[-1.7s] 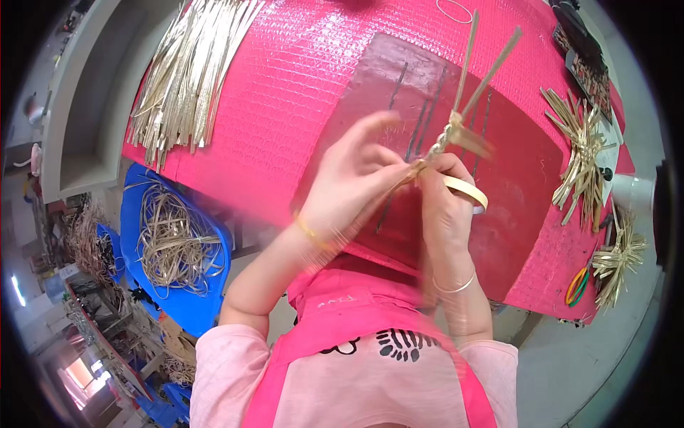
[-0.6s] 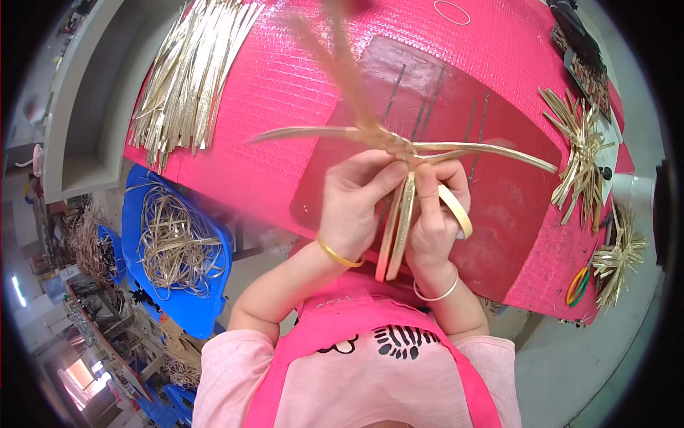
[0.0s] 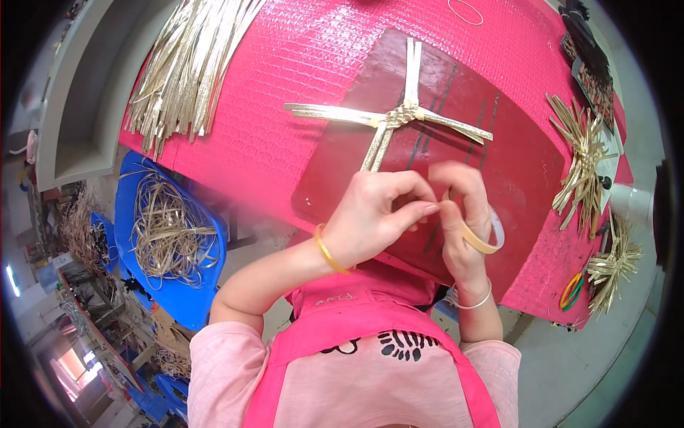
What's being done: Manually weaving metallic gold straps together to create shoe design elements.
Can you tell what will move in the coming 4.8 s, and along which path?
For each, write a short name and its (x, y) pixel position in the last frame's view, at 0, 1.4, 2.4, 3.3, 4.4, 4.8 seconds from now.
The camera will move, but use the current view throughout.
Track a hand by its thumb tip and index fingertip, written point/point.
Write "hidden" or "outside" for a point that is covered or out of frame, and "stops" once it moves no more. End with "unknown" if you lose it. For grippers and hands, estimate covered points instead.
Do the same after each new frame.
woven gold strap piece: (401, 116) (408, 135) (425, 155) (430, 132) (485, 168) (579, 143)
roll of yellow tape: (483, 231) (455, 178) (470, 218) (472, 186) (476, 173) (477, 169)
left hand: (431, 207)/(434, 200) (387, 161)/(398, 154) (410, 177)/(427, 166) (409, 162)/(420, 149) (450, 183)/(452, 194) (475, 202)/(466, 200)
right hand: (444, 200)/(440, 173) (398, 156)/(404, 166) (421, 184)/(426, 178) (442, 159)/(440, 166) (476, 172)/(462, 165) (580, 161)/(576, 150)

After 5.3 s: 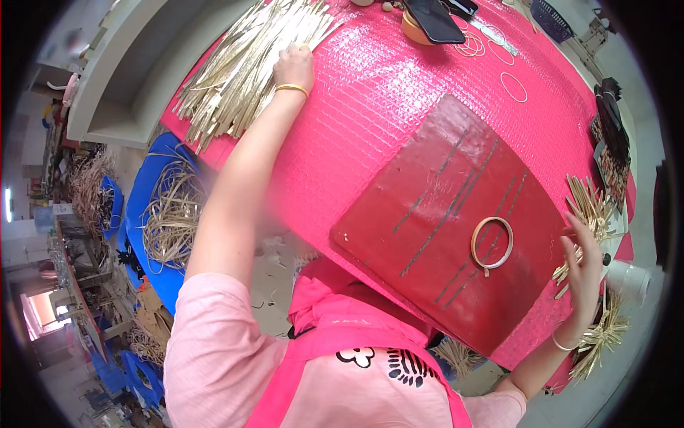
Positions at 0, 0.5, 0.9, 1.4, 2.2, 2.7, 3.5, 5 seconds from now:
gold straps for weaving: hidden (420, 139) (439, 196) (453, 191) (467, 173) (476, 171) (478, 186) (486, 181)
taped pair of gold straps: hidden hidden hidden (414, 119) (451, 144) (463, 165) (469, 178) (479, 173)
left hand: (306, 58)/(301, 56) (409, 152)/(410, 150) (321, 55)/(308, 51) (419, 115)/(418, 115) (458, 153)/(457, 144) (470, 166)/(462, 160) (451, 182)/(461, 167) (483, 199)/(478, 195)
right hand: (565, 240)/(570, 214) (425, 135)/(418, 141) (442, 190)/(436, 192) (455, 192)/(450, 189) (467, 178)/(465, 174) (488, 179)/(479, 168) (480, 198)/(467, 181) (488, 196)/(487, 190)

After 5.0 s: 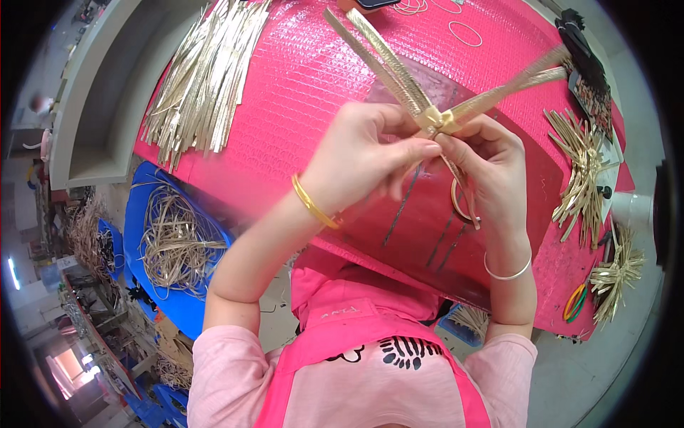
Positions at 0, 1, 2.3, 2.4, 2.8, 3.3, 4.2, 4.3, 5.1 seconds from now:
gold straps for weaving: (439, 124) (421, 130) (414, 114) (413, 111) (420, 127) (416, 129) (420, 132) stops
left hand: (438, 143)/(436, 142) (407, 138)/(393, 136) (398, 126)/(401, 132) (405, 129)/(404, 130) (403, 153)/(396, 149) (399, 148)/(395, 141) (406, 159)/(404, 151) (398, 156)/(396, 143) (415, 155)/(413, 156)
right hand: (445, 140)/(444, 133) (419, 146)/(414, 123) (416, 140)/(424, 131) (414, 143)/(419, 133) (427, 150)/(422, 146) (413, 147)/(411, 129) (420, 156)/(420, 155) (422, 156)/(431, 150) (431, 157)/(421, 148)

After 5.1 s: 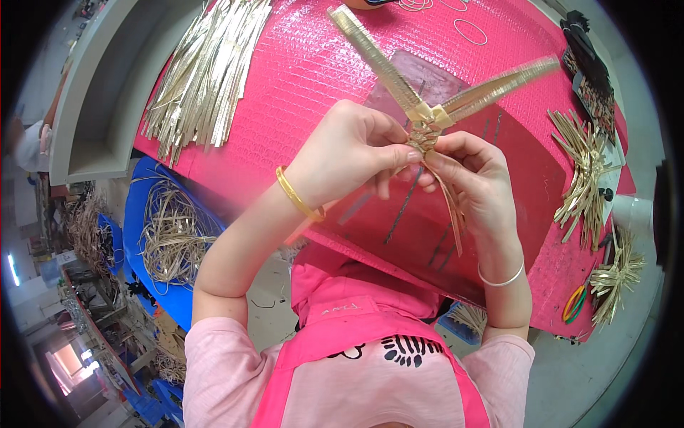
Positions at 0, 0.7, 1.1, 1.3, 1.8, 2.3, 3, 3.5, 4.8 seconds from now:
roll of yellow tape: (491, 186) (491, 186) (491, 186) (491, 186) (491, 186) (491, 186) (491, 186) (491, 186) (495, 224)
gold straps for weaving: (424, 131) (417, 133) (420, 128) (416, 133) (413, 127) (416, 122) (432, 143) (434, 128) (451, 189)
left hand: (420, 153)/(417, 153) (398, 155)/(398, 160) (388, 149)/(391, 136) (387, 157)/(390, 145) (389, 157)/(392, 148) (404, 131)/(404, 140) (425, 162)/(422, 166) (424, 155)/(422, 155) (430, 216)/(438, 213)
right hand: (436, 155)/(426, 145) (413, 159)/(410, 148) (426, 153)/(412, 152) (416, 159)/(410, 151) (415, 155)/(409, 152) (422, 140)/(421, 143) (438, 135)/(438, 131) (434, 155)/(434, 150) (450, 193)/(450, 180)

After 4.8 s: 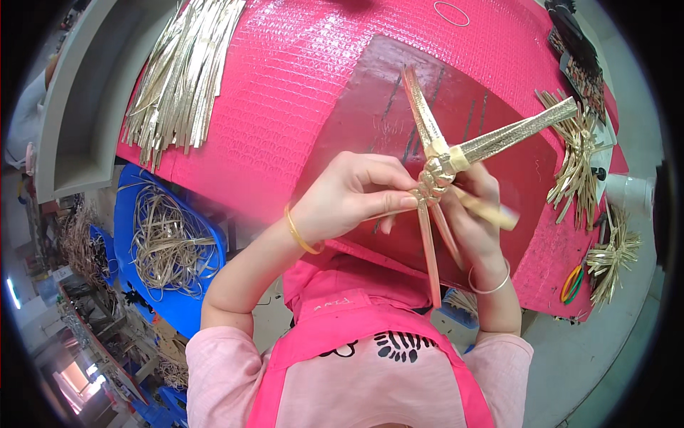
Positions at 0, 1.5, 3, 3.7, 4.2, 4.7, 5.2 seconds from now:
roll of yellow tape: (486, 209) (461, 206) (523, 213) (457, 166) (459, 145) (447, 182) (450, 184)
gold straps for weaving: (437, 174) (430, 146) (370, 119) (385, 123) (401, 142) (408, 142) (409, 149)
left hand: (416, 204)/(424, 200) (403, 168)/(405, 137) (347, 129)/(350, 116) (357, 157)/(345, 154) (374, 160)/(387, 161) (379, 168)/(390, 164) (383, 175)/(396, 171)
right hand: (436, 179)/(436, 165) (421, 178)/(420, 173) (533, 193)/(501, 172) (404, 143)/(413, 144) (402, 122)/(411, 114) (391, 170)/(395, 183) (389, 169)/(398, 183)

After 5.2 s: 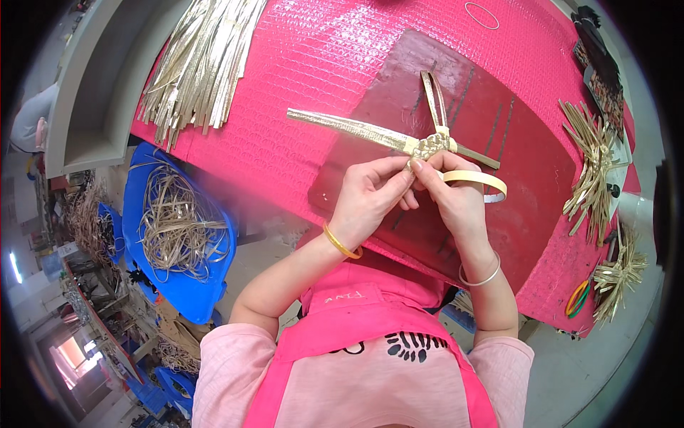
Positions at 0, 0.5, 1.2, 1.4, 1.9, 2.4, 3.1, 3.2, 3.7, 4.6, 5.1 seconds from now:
roll of yellow tape: (474, 185) (476, 211) (494, 215) (490, 216) (493, 215) (495, 178) (488, 183) stops
gold straps for weaving: (430, 147) (457, 164) (434, 142) (443, 144) (445, 140) (410, 122) (598, 153) (593, 162) (598, 169) (606, 166) (600, 169)
left hand: (410, 170)/(422, 167) (421, 165)/(436, 163) (444, 174)/(456, 163) (439, 177)/(442, 162) (434, 181)/(440, 163) (425, 160)/(428, 143) (406, 164)/(413, 157) (319, 67)/(318, 53) (267, 63)/(265, 51) (557, 205)/(553, 202) (568, 194)/(565, 196)
right hand: (416, 164)/(423, 179) (441, 184)/(446, 173) (456, 182)/(461, 179) (442, 178)/(453, 180) (439, 174)/(453, 175) (468, 204)/(476, 179) (616, 172)/(624, 168) (602, 163)/(603, 151) (609, 164)/(607, 168) (599, 166)/(607, 169) (596, 170)/(606, 170)

